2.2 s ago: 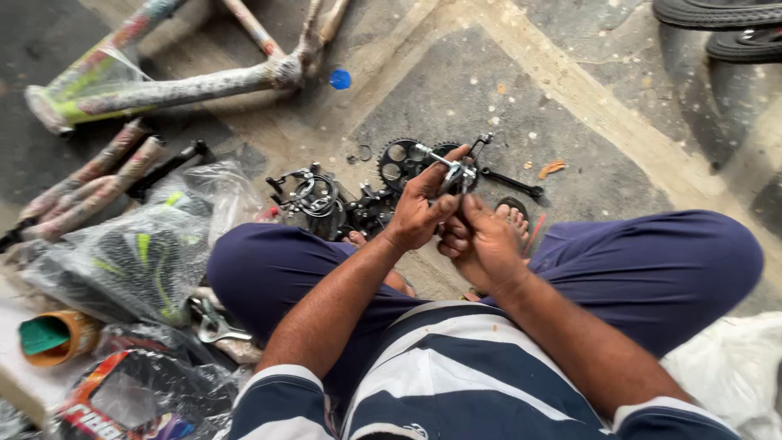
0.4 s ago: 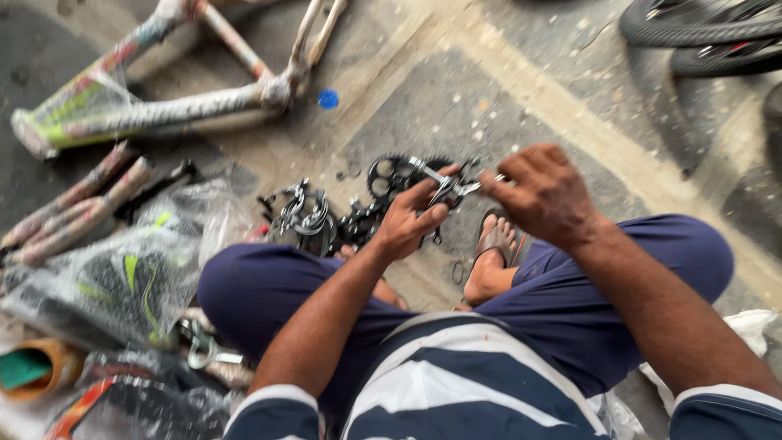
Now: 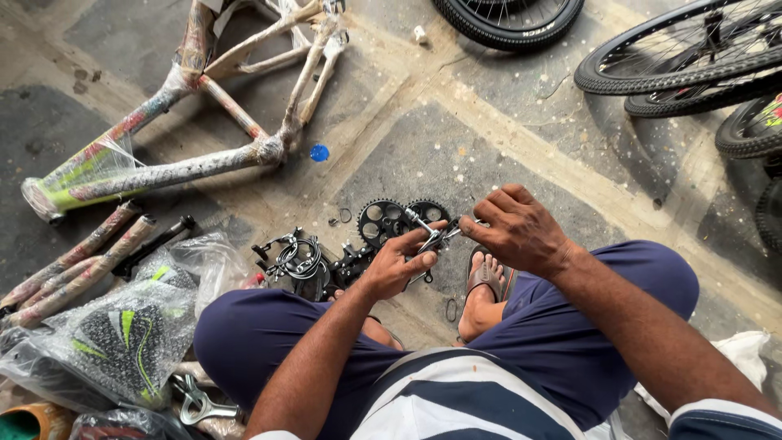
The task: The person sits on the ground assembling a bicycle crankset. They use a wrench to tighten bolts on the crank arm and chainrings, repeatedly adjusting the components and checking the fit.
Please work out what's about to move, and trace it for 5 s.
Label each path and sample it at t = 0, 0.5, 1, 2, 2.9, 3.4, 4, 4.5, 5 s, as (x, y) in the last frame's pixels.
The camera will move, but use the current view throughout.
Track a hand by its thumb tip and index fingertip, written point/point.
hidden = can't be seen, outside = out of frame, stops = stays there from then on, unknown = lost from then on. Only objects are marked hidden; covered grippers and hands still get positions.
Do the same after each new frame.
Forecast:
black and silver brake caliper: (433, 238) (433, 239) (436, 232) (422, 219) (438, 231) (417, 217) (409, 228) (428, 237) (421, 238)
small silver wrench: (459, 229) (464, 231) (462, 231) (451, 229) (463, 236) (499, 216) (452, 247) (458, 225) (436, 234)
left hand: (435, 259)/(443, 224) (433, 257)/(443, 225) (434, 251)/(445, 219) (415, 241)/(430, 200) (427, 244)/(448, 217) (390, 216)/(419, 190) (398, 221)/(393, 200) (436, 267)/(425, 230) (425, 258)/(421, 215)
right hand: (476, 230)/(464, 224) (474, 234)/(468, 227) (468, 232)/(464, 226) (452, 236)/(454, 236) (461, 235)/(467, 238) (475, 208)/(480, 234) (447, 258)/(443, 237) (449, 239)/(450, 224) (437, 241)/(437, 242)

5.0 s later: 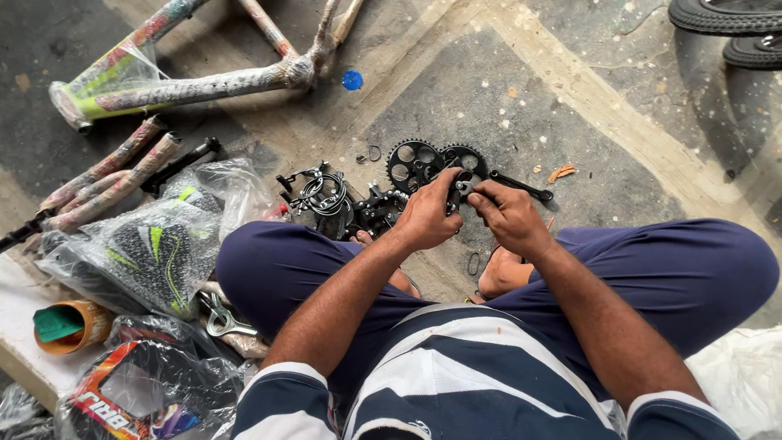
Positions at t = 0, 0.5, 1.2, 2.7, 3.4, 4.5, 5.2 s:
black and silver brake caliper: (455, 193) (461, 207) (453, 219) (455, 218) (453, 199) (447, 193) (448, 195)
small silver wrench: (472, 191) (472, 198) hidden (470, 213) (482, 197) (476, 184) (471, 196)
left hand: (456, 214)/(458, 168) (457, 235)/(465, 169) (457, 241)/(467, 205) (450, 193)/(468, 190) (451, 176)/(468, 175) (444, 172)/(453, 170) (446, 171)/(455, 171)
right hand: (472, 198)/(471, 199) (470, 200)/(466, 207) (471, 217)/(460, 204) (479, 214)/(463, 190) (466, 199)/(482, 185) (484, 189)/(488, 185) (476, 199)/(481, 197)

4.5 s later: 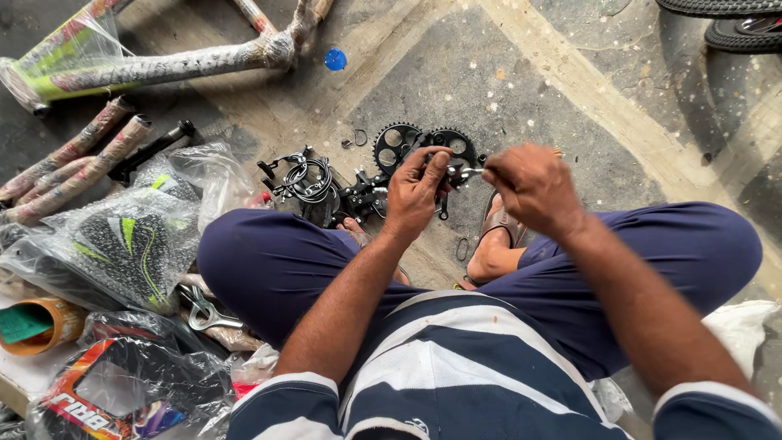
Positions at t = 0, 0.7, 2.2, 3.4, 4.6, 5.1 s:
black and silver brake caliper: (446, 181) (448, 182) (441, 172) (453, 174) (449, 183) (450, 215)
small silver wrench: (477, 171) (471, 183) (462, 186) (490, 162) (465, 188) (488, 202)
left hand: (444, 158)/(452, 156) (446, 157)/(454, 157) (454, 165)/(458, 168) (424, 154)/(418, 143) (447, 161)/(460, 179) (454, 184)/(462, 231)
right hand: (485, 176)/(489, 171) (476, 186)/(481, 184) (465, 186)/(494, 187) (480, 169)/(472, 162) (466, 193)/(464, 204) (473, 217)/(494, 204)

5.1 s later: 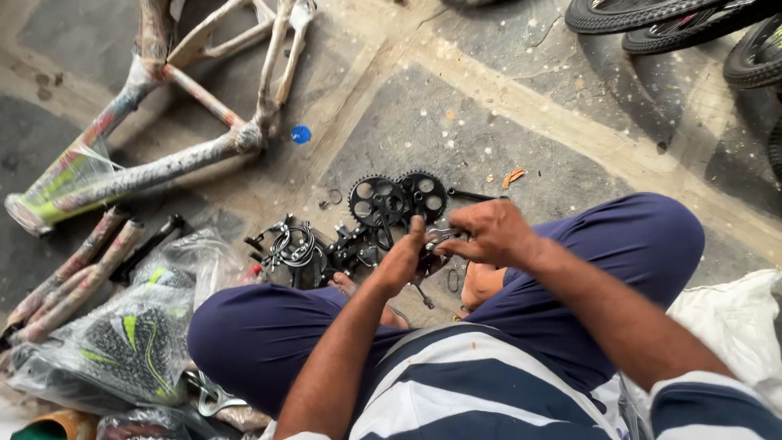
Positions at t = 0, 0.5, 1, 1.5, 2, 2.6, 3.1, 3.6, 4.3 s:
black and silver brake caliper: (423, 251) (425, 252) (421, 241) (425, 244) (418, 224) (407, 212) (410, 211) (410, 216) (408, 208)
small silver wrench: (450, 233) (441, 229) (433, 224) (417, 231) (416, 226) (397, 222) (394, 222) (413, 211) (437, 199)
left hand: (420, 221)/(438, 263) (412, 220)/(441, 229) (400, 210)/(441, 220) (412, 210)/(438, 212) (410, 207)/(430, 203) (409, 206)/(424, 205) (415, 205)/(426, 206) (419, 209)/(429, 208) (391, 197)/(411, 200)
right hand: (439, 250)/(456, 234) (445, 239)/(429, 229) (429, 234)/(432, 214) (432, 233)/(425, 212) (435, 226)/(432, 208) (434, 209)/(434, 206) (437, 218)/(446, 211) (437, 211)/(443, 210) (455, 199)/(460, 207)

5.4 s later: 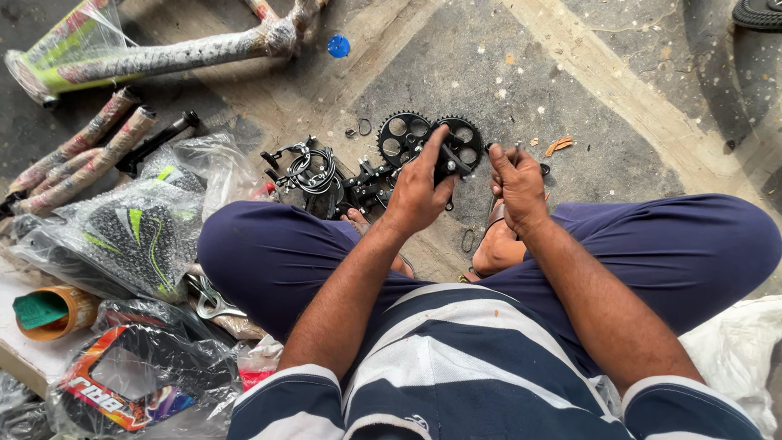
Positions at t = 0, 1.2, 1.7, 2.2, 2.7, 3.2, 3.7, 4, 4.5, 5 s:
black and silver brake caliper: (445, 159) (439, 139) (443, 145) (429, 153) (425, 150) (413, 138) (411, 138) (398, 134) (410, 140) (422, 145)
small silver wrench: (516, 153) (492, 192) (431, 266) stops
left hand: (455, 178)/(442, 123) (410, 145)/(425, 155) (408, 135)/(419, 151) (404, 141)/(405, 148) (400, 136)/(403, 149) (361, 124)/(391, 134) (427, 160)/(406, 120) (406, 155)/(416, 127) (401, 157)/(427, 122) (388, 143)/(397, 160)
right hand: (497, 146)/(496, 156) (506, 156)/(477, 171) (493, 140)/(477, 142) (430, 152)/(442, 154) (435, 141)/(451, 152) (464, 135)/(440, 148) (426, 169)/(407, 169) (471, 133)/(460, 124) (448, 153)/(431, 139) (463, 144)/(434, 156)

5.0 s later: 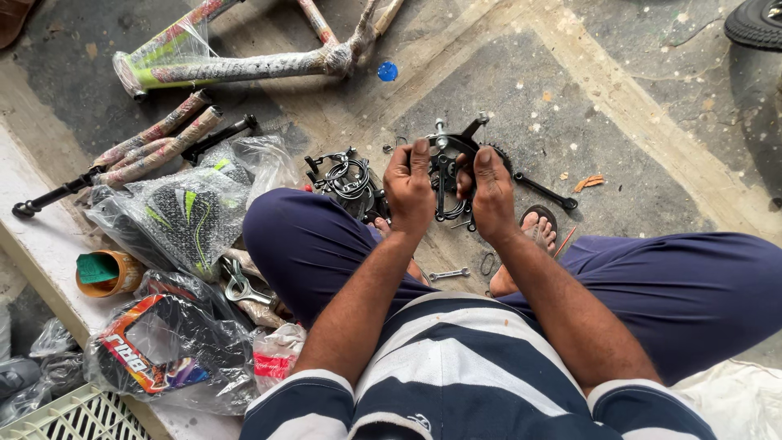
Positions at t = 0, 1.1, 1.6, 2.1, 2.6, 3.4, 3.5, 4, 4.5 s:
black and silver brake caliper: (450, 149) (458, 150) (455, 144) (438, 147) (447, 149) (486, 167) (491, 165) (497, 165) (501, 165)
small silver wrench: (448, 274) (448, 274) (444, 276) (441, 278) (462, 228) (580, 142) (578, 140) (543, 168) (531, 169)
left hand: (419, 143)/(426, 162) (451, 158)/(472, 139) (446, 146)/(451, 126) (437, 143)/(443, 126) (441, 144)/(449, 129) (497, 193)/(496, 140) (501, 194)/(497, 137) (509, 199)/(502, 136) (509, 198)/(510, 142)
right hand: (487, 151)/(460, 162) (500, 162)/(504, 169) (452, 276)/(457, 279) (451, 271)/(449, 270) (473, 230)/(459, 225) (558, 151)/(556, 145) (563, 149)/(560, 143) (527, 176)/(547, 158) (521, 177)/(546, 159)

